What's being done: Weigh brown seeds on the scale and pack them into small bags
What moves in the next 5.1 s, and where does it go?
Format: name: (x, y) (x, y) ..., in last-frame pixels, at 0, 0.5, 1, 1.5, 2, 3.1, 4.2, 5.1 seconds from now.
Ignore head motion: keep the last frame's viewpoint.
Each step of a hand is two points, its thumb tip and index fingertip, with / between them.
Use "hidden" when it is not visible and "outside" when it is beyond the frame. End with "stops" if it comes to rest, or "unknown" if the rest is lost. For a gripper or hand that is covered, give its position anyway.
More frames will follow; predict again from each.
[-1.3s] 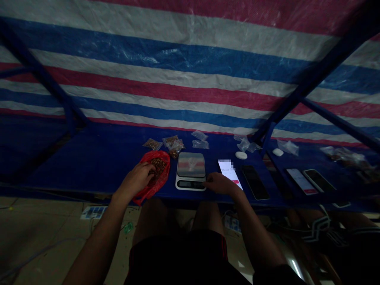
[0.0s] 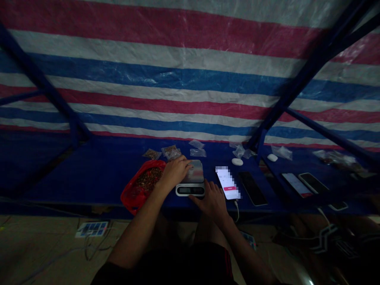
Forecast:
left hand: (191, 165)/(192, 162) (156, 181)/(159, 171) (161, 176)/(166, 172) (163, 176)/(167, 174) (158, 175)/(162, 175) (193, 167)/(197, 165) (159, 174)/(163, 171) (159, 172)/(159, 174)
right hand: (191, 195)/(204, 181) (194, 193)/(205, 183) (199, 189)/(205, 181) (206, 183)/(205, 182) (206, 185)/(203, 187) (205, 187)/(203, 190) (205, 188)/(202, 192) (203, 189)/(202, 195)

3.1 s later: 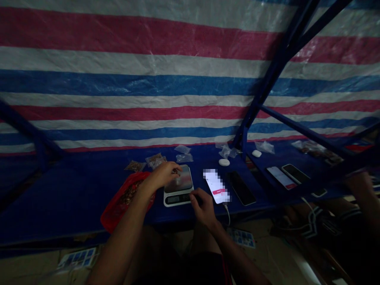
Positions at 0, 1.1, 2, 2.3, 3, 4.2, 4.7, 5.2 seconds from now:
left hand: (179, 175)/(183, 173) (143, 188)/(148, 184) (142, 186)/(143, 188) (150, 176)/(153, 177) (178, 173)/(181, 173) (170, 168)/(176, 170) (131, 198)/(137, 192) (134, 194)/(137, 194)

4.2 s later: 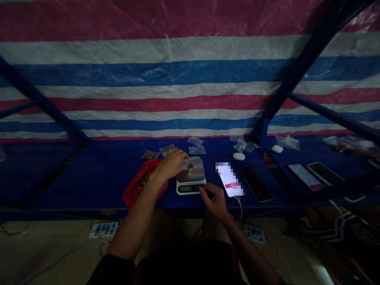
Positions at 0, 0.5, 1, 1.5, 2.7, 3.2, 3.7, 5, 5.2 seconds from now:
left hand: (183, 158)/(188, 160) (147, 184)/(152, 178) (149, 180)/(152, 180) (151, 180)/(156, 179) (189, 166)/(193, 167) (189, 166)/(195, 166) (151, 171)/(157, 171) (155, 182)/(158, 181) (154, 179)/(157, 181)

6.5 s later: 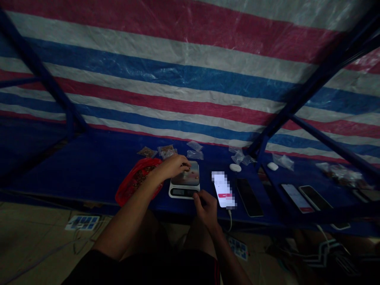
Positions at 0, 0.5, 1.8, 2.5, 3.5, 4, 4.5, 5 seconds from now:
left hand: (189, 168)/(191, 169) (188, 169)/(193, 166) (185, 167)/(192, 164) (182, 167)/(186, 164) (140, 192)/(144, 188) (142, 188)/(147, 185) (144, 185)/(148, 186) (145, 182)/(149, 182)
right hand: (195, 195)/(194, 202) (195, 195)/(195, 202) (196, 177)/(195, 178) (194, 167)/(192, 167) (193, 170)/(190, 171) (190, 166)/(189, 168) (200, 174)/(197, 174) (204, 188)/(201, 191)

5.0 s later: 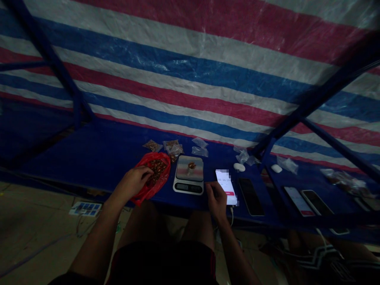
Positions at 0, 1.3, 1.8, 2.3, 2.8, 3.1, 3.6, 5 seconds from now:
small clear zip bag of seeds: (175, 154) (175, 154) (175, 154) (177, 148) (167, 147) (171, 164) (172, 169) (170, 167)
small clear plastic cup: (191, 167) (191, 167) (191, 167) (191, 167) (191, 167) (191, 167) (191, 165) (183, 161)
left hand: (151, 174)/(155, 175) (191, 163)/(194, 161) (157, 173)/(159, 172) (183, 152)/(177, 142) (174, 147)/(172, 138) (176, 168)/(177, 157) (177, 173)/(178, 159) (174, 172)/(172, 157)

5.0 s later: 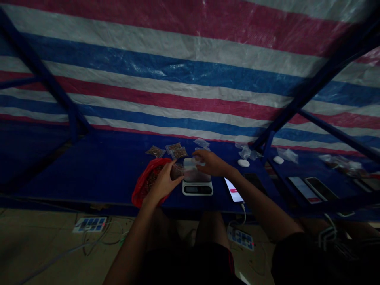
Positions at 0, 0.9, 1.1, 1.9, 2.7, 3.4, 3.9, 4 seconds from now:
small clear zip bag of seeds: (177, 171) (188, 188) (190, 190) (194, 196) (182, 185) (172, 153) (179, 152) (179, 152)
small clear plastic cup: (190, 164) (202, 167) (202, 167) (202, 167) hidden hidden hidden hidden
red plastic bag of brown seeds: (152, 181) (152, 181) (152, 181) (152, 181) (152, 181) (152, 174) (151, 178) (151, 177)
left hand: (182, 175)/(178, 161) (184, 182)/(187, 179) (185, 184)/(187, 182) (192, 186)/(193, 186) (164, 180)/(163, 176) (139, 171)/(135, 162) (144, 183)/(143, 171) (143, 183)/(143, 171)
right hand: (197, 166)/(191, 156) (195, 180)/(195, 182) (197, 182)/(197, 185) (197, 187)/(197, 190) (184, 178)/(188, 180) (175, 161)/(173, 159) (169, 166)/(167, 165) (169, 164)/(167, 164)

